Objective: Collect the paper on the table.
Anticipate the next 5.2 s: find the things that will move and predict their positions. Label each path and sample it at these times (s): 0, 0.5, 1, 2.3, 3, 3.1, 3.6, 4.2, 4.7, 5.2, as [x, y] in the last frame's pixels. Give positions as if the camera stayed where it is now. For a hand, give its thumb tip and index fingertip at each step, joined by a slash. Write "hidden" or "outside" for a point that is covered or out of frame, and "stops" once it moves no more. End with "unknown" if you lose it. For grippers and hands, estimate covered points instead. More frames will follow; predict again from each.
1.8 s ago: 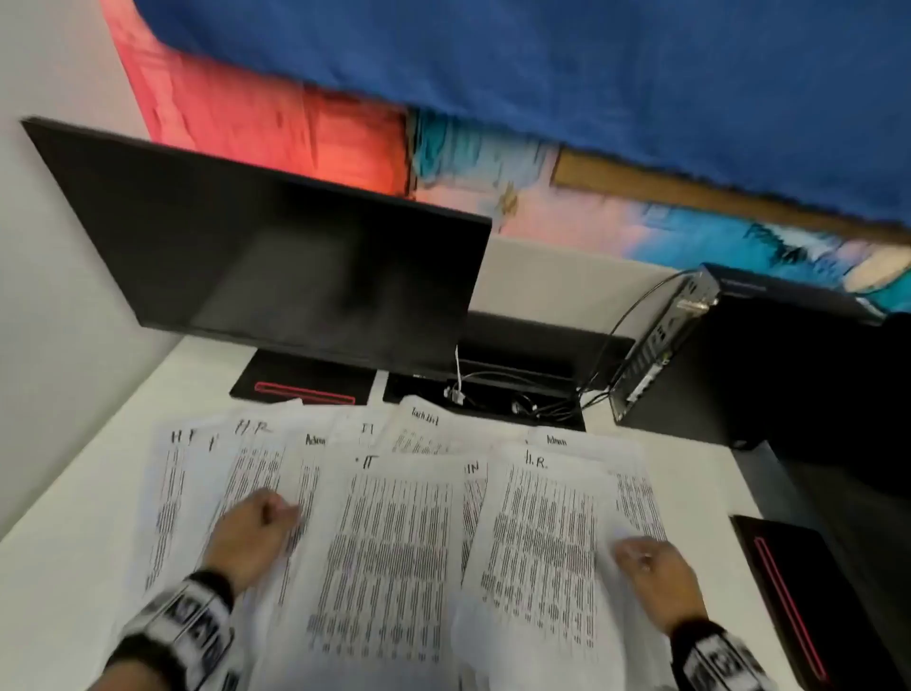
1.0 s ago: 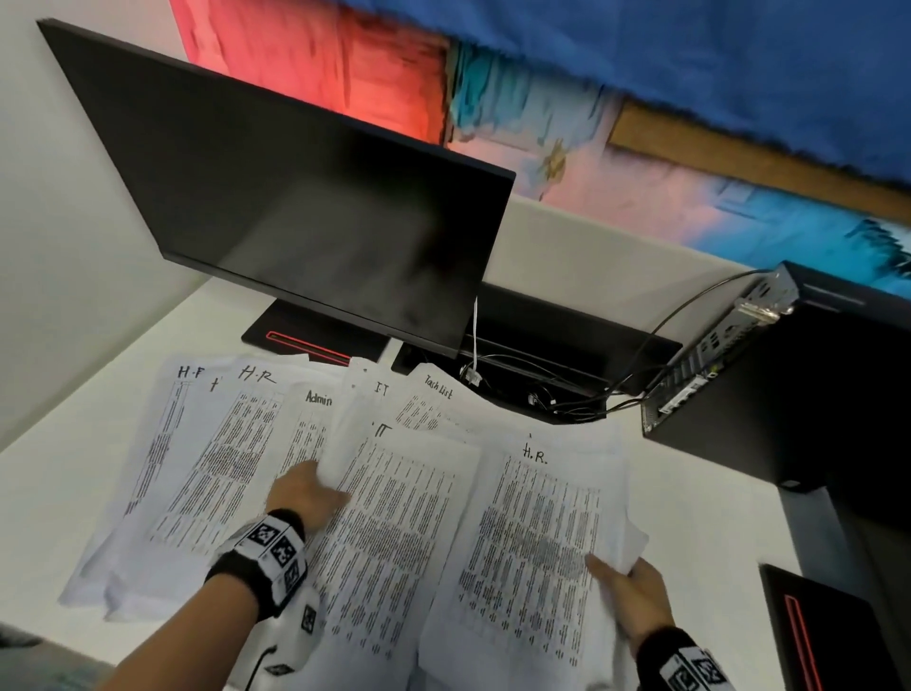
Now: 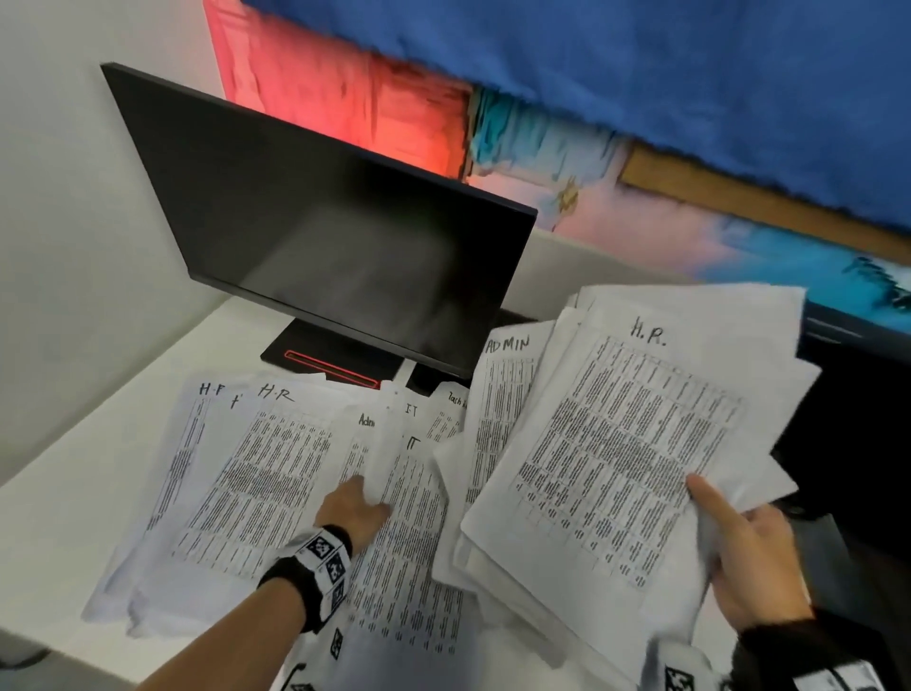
stack of printed paper sheets: [555, 477] [562, 477] [645, 440] [444, 505] [423, 513] [413, 512] [389, 499] [397, 412] [403, 523] [379, 549]
left hand: [389, 501]/[362, 484] [491, 484]/[441, 453] [524, 426]/[530, 419] [378, 413]/[356, 462] [322, 417]/[292, 436] [301, 467]/[296, 463] [259, 407]/[259, 410] [260, 358]/[273, 350] [368, 485]/[323, 460] [362, 498]/[332, 462]
right hand: [690, 471]/[695, 506] [665, 487]/[684, 519] [867, 445]/[762, 436] [551, 547]/[564, 551] [545, 546]/[561, 547] [542, 546]/[562, 548] [533, 558]/[553, 568] [526, 551]/[536, 572] [544, 539]/[551, 539] [468, 512]/[490, 521]

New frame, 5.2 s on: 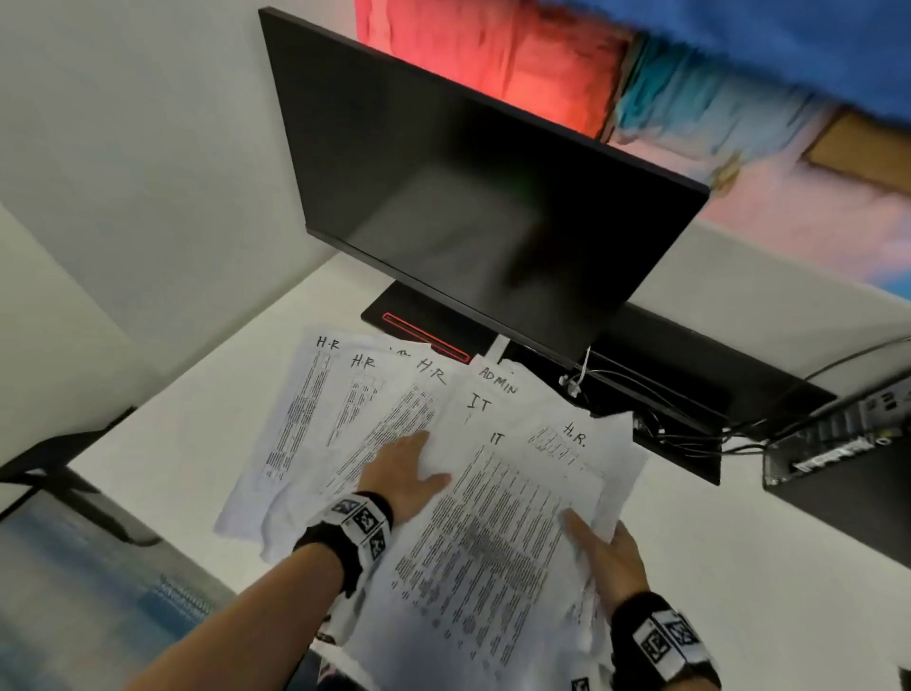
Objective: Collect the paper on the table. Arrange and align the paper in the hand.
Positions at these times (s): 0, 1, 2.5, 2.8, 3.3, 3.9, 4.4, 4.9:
stack of printed paper sheets: [463, 527] [407, 518] [420, 284] [452, 322] [473, 344] [471, 375] stops
left hand: [450, 473]/[422, 431] [381, 465]/[383, 424] [325, 249]/[338, 230] [323, 281]/[337, 278] [384, 325]/[377, 306] [384, 344]/[380, 316] [382, 274]/[375, 303] [406, 349]/[400, 329]
right hand: [561, 510]/[576, 522] [476, 495]/[502, 494] [496, 422]/[524, 421] [543, 388]/[561, 368] [535, 407]/[552, 384] [566, 402]/[593, 389] [615, 369]/[595, 387] [635, 401]/[605, 386]

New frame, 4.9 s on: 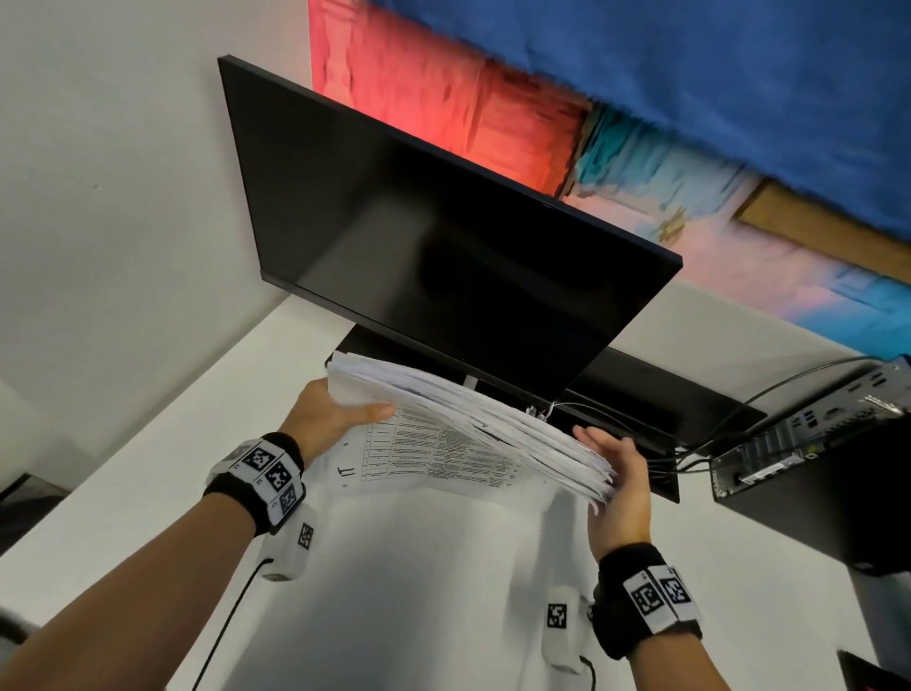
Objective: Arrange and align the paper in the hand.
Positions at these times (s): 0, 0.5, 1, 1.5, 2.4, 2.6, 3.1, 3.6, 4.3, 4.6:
stack of printed paper sheets: [463, 435] [471, 441] [495, 407] [480, 426] [484, 427] [482, 427] [487, 418] [495, 427] [518, 448] [525, 445]
left hand: [393, 409]/[381, 387] [396, 392]/[390, 389] [404, 375]/[402, 362] [407, 409]/[397, 384] [395, 332]/[394, 350] [391, 329]/[394, 354] [400, 335]/[395, 348] [422, 402]/[399, 365] [439, 414]/[423, 378] [458, 415]/[449, 395]
right hand: [620, 446]/[589, 432] [580, 536]/[582, 480] [573, 450]/[593, 417] [561, 489]/[564, 452] [617, 417]/[617, 413] [613, 419]/[615, 414] [618, 422]/[619, 416] [581, 467]/[591, 438] [600, 496]/[619, 467] [601, 498]/[610, 469]

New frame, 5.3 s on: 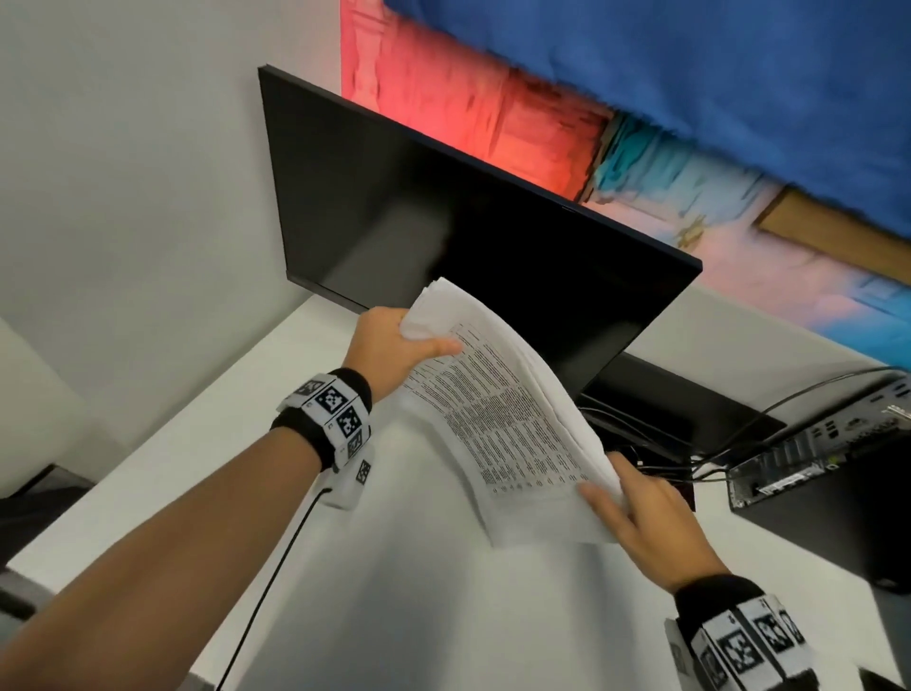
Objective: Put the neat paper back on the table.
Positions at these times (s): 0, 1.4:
stack of printed paper sheets: [501, 416] [244, 466]
left hand: [460, 346]/[442, 342] [152, 458]/[141, 437]
right hand: [584, 488]/[589, 471] [465, 598]/[475, 613]

